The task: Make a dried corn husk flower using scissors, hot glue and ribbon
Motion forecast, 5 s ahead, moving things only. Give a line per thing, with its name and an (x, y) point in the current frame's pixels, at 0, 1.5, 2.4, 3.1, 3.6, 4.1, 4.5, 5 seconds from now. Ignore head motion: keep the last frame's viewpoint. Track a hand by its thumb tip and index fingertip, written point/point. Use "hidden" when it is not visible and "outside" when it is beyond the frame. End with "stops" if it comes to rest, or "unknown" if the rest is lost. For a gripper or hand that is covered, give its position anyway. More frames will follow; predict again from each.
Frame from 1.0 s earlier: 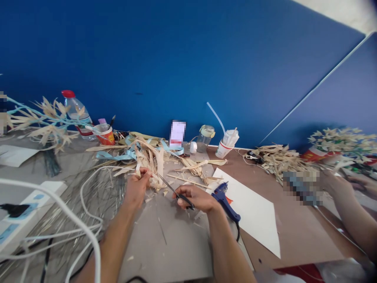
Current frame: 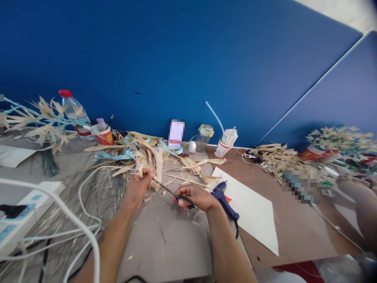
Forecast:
black-handled scissors: (176, 195) (179, 191) (180, 179) (185, 175) stops
small corn husk flower on a stem: (143, 172) (139, 171) (157, 178) (166, 184) (166, 182) (164, 177) (169, 180) (173, 184)
left hand: (156, 173)/(151, 175) (152, 171)/(148, 173) (167, 179)/(164, 182) (171, 183)/(166, 186) (173, 186)/(169, 188) (170, 179)/(163, 187) (174, 186)/(174, 190) (178, 192)/(178, 195)
right hand: (177, 204)/(174, 203) (180, 200)/(177, 196) (180, 184)/(183, 169) (173, 186)/(163, 181) (173, 184)/(168, 186) (171, 182)/(169, 179) (177, 178)/(179, 182) (173, 180)/(174, 183)

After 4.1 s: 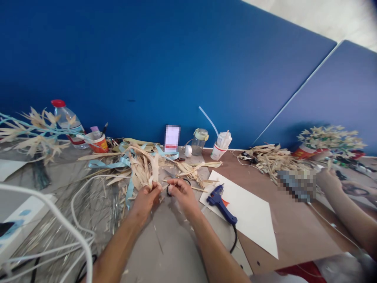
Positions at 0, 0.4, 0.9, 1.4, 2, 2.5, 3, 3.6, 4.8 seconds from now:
small corn husk flower on a stem: (160, 184) (165, 186) (169, 190) (168, 186) stops
left hand: (165, 186)/(159, 194) (170, 193)/(170, 197) (174, 198)/(175, 201) (168, 188)/(163, 193) (167, 190)/(163, 193) (165, 187)/(165, 194) (170, 189)/(168, 197) (173, 191)/(171, 197) (172, 192)/(170, 193)
right hand: (167, 188)/(165, 186) (173, 184)/(175, 188) (169, 186)/(170, 190) (176, 180)/(177, 183) (173, 184)/(172, 186) stops

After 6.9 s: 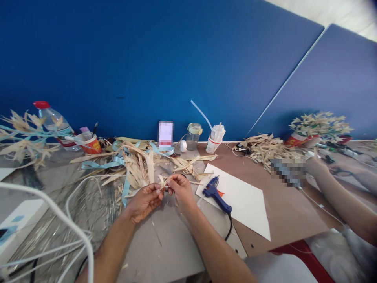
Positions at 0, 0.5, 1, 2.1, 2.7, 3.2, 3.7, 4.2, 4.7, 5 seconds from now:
small corn husk flower on a stem: (164, 184) (164, 185) (163, 184) (160, 182) (156, 178) (155, 178) (154, 176) (154, 177) stops
narrow corn husk strip: hidden hidden hidden hidden hidden hidden hidden hidden (172, 164) (165, 176)
left hand: (163, 191)/(161, 190) (164, 191)/(162, 191) (162, 190)/(160, 189) (158, 189)/(156, 188) (153, 185)/(152, 185) (154, 185)/(151, 183) (152, 185)/(150, 182) (151, 185)/(150, 184) stops
right hand: (166, 179)/(169, 182) (170, 179)/(171, 182) (182, 170)/(182, 178) (184, 172)/(182, 173) (183, 173)/(179, 173) (194, 173)/(187, 170) (192, 182)/(189, 181) (204, 183)/(198, 181) (182, 178)/(176, 177) (167, 179)/(165, 182)

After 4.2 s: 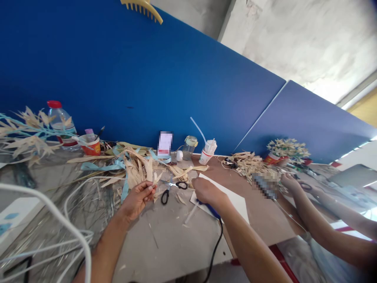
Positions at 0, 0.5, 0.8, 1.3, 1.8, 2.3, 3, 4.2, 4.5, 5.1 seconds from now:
small corn husk flower on a stem: (157, 180) (157, 181) (157, 182) (157, 183) (161, 187) (163, 190) (163, 192) (160, 189) (160, 192) (157, 197)
narrow corn husk strip: hidden (171, 171) (164, 181) (161, 185) (164, 190) (164, 193) (166, 193) (163, 193) (162, 193) (164, 189)
left hand: (155, 188)/(152, 187) (155, 188)/(152, 187) (156, 188)/(154, 188) (155, 187)/(154, 187) (159, 191)/(159, 192) (161, 194)/(161, 194) (163, 196)/(160, 197) (159, 191)/(157, 193) (158, 193)/(156, 195) (155, 197)/(153, 201)
right hand: (199, 189)/(193, 187) (180, 183)/(174, 182) (167, 184)/(164, 187) (163, 187)/(159, 191) (163, 184)/(169, 197) (165, 189)/(167, 197) (163, 192)/(169, 195) (161, 184)/(163, 200) (160, 186)/(165, 203) (164, 186)/(175, 200)

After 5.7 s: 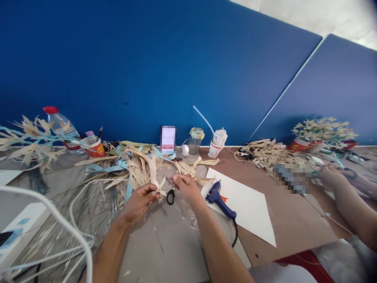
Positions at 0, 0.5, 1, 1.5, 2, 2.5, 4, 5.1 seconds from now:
blue hot glue gun: (217, 197) (217, 197) (217, 197) (217, 197) (217, 197) (217, 197) hidden (238, 193)
right hand: (173, 178)/(170, 180) (165, 184)/(167, 188) (165, 184)/(166, 189) (163, 182)/(166, 189) (163, 183)/(167, 189) (164, 184)/(166, 189) (194, 183)/(192, 176) (237, 198)/(226, 192)

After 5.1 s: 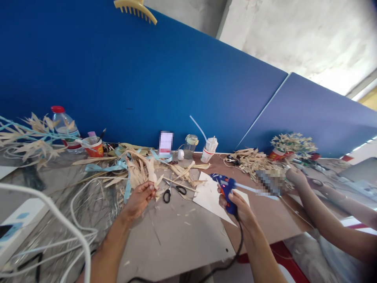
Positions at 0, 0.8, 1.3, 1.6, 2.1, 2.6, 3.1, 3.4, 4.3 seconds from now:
blue hot glue gun: (226, 190) (180, 183) (178, 186) (178, 185) (177, 185) (176, 187) (176, 187) (177, 185) (203, 185)
left hand: (156, 186)/(153, 189) (151, 184)/(148, 185) stops
right hand: (225, 194)/(216, 190) (181, 188)/(175, 194) (177, 192)/(176, 200) (178, 190)/(176, 200) (176, 190)/(176, 202) (174, 192)/(175, 202) (174, 192)/(174, 202) (175, 191)/(175, 200) (202, 192)/(203, 188)

